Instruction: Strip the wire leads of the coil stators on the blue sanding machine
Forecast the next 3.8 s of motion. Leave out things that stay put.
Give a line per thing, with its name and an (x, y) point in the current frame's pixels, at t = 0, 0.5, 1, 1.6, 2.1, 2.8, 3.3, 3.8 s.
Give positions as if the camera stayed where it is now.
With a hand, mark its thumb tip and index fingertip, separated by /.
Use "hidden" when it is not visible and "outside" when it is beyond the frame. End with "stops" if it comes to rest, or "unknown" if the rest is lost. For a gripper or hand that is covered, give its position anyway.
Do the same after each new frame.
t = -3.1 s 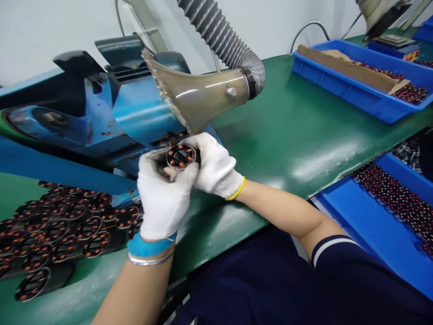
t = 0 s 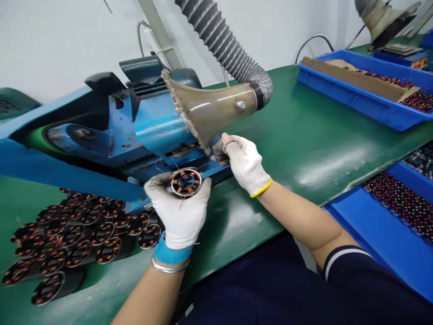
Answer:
copper-wound coil stator: (186, 183) (184, 169) (191, 163) (190, 190) hidden hidden hidden hidden
copper-wound coil stator: (54, 287) (54, 287) (54, 287) (54, 287) (54, 287) (24, 307) (184, 187) (181, 165)
right hand: (199, 133)/(211, 156) (153, 197)/(173, 156) (148, 179)/(182, 152) (171, 226)/(174, 177) (186, 246)/(176, 193) (183, 247)/(163, 221) (172, 220)/(173, 173) (166, 193)/(178, 154)

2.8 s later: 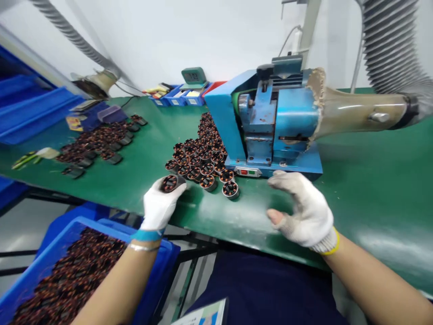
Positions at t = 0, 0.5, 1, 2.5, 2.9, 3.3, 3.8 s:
copper-wound coil stator: (171, 184) (286, 170) (294, 152) (299, 156) (300, 155) (303, 160) (295, 153)
left hand: (188, 182)/(178, 177) (283, 172)/(265, 163) unknown
right hand: (259, 215)/(263, 186) (252, 189)/(265, 154) (259, 167)/(275, 142) (273, 156)/(279, 148) (272, 152)/(271, 142) (277, 159)/(279, 145) (273, 148)/(272, 144)

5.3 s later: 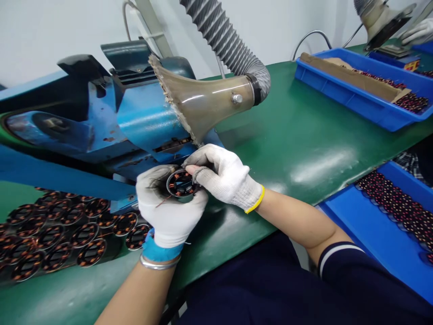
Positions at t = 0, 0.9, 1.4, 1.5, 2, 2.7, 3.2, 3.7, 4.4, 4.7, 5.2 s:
copper-wound coil stator: (183, 183) (183, 176) (185, 181) (185, 183) (170, 183) (178, 186) (177, 168) (180, 160) (160, 204) (19, 324) hidden
left hand: (196, 181)/(169, 172) (194, 180)/(182, 166) (189, 187)/(182, 168) (192, 189)/(181, 170) (188, 184)/(165, 170) (198, 175)/(164, 175) (189, 167)/(171, 159) (193, 157)/(179, 152) (163, 206)/(163, 186) (50, 300)/(26, 305) (26, 255)/(4, 261)
right hand: (178, 173)/(185, 172) (172, 168)/(190, 160) (172, 200)/(177, 169) (172, 200)/(174, 173) (175, 183)/(191, 179) (187, 143)/(208, 146) (148, 184)/(168, 162) (160, 167)/(173, 153) (162, 219)/(168, 181) (171, 205)/(170, 186) (182, 198)/(175, 189)

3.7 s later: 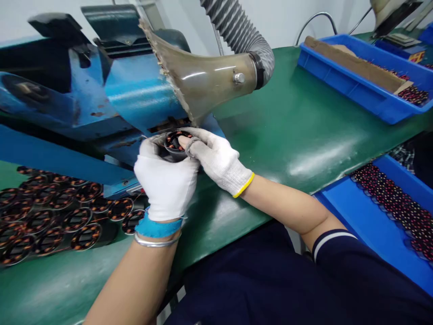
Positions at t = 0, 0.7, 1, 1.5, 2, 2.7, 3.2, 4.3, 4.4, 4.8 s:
copper-wound coil stator: (178, 144) (158, 188) (15, 304) hidden hidden hidden hidden hidden hidden hidden
copper-wound coil stator: hidden hidden hidden (9, 250) (69, 210) (170, 143) (174, 142) (175, 167) (185, 168) (193, 169)
left hand: (191, 142)/(176, 136) (161, 189)/(160, 171) (46, 282)/(21, 287) (16, 240)/outside unknown
right hand: (157, 149)/(170, 136) (161, 202)/(166, 165) (170, 187)/(168, 169) (181, 183)/(173, 173) (161, 229)/(150, 198) (153, 167)/(164, 139) (153, 167)/(163, 136) (164, 145)/(189, 142) (162, 155)/(184, 144) (163, 157)/(184, 147)

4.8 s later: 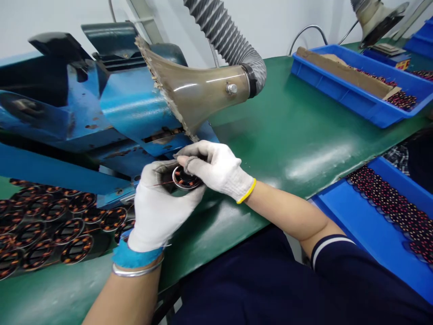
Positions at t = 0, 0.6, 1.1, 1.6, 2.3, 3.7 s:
copper-wound coil stator: (187, 177) (171, 161) (164, 151) (165, 149) (156, 151) (163, 149)
left hand: (202, 178)/(179, 162) (186, 162)/(163, 149) (175, 152)/(157, 142) (177, 149)/(155, 142) (173, 150)/(147, 148) (174, 147)/(154, 152)
right hand: (156, 166)/(178, 155) (149, 177)/(166, 152) (150, 166)/(164, 148) (160, 163)/(163, 149) (157, 173)/(156, 156) (129, 164)/(156, 146)

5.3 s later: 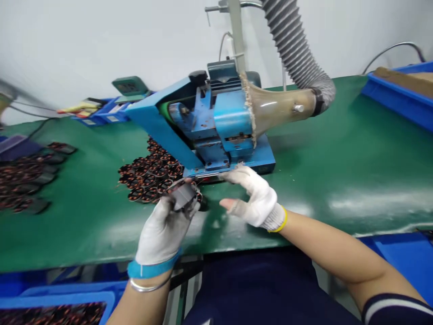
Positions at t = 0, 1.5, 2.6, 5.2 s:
copper-wound coil stator: hidden (136, 200) (234, 173) (233, 154)
left hand: (171, 189)/(185, 181) (153, 203)/(139, 193) (242, 184)/(235, 158) (245, 164)/(227, 145)
right hand: (215, 210)/(211, 177) (213, 211)/(207, 188) (225, 188)/(226, 152) (212, 172)/(227, 146)

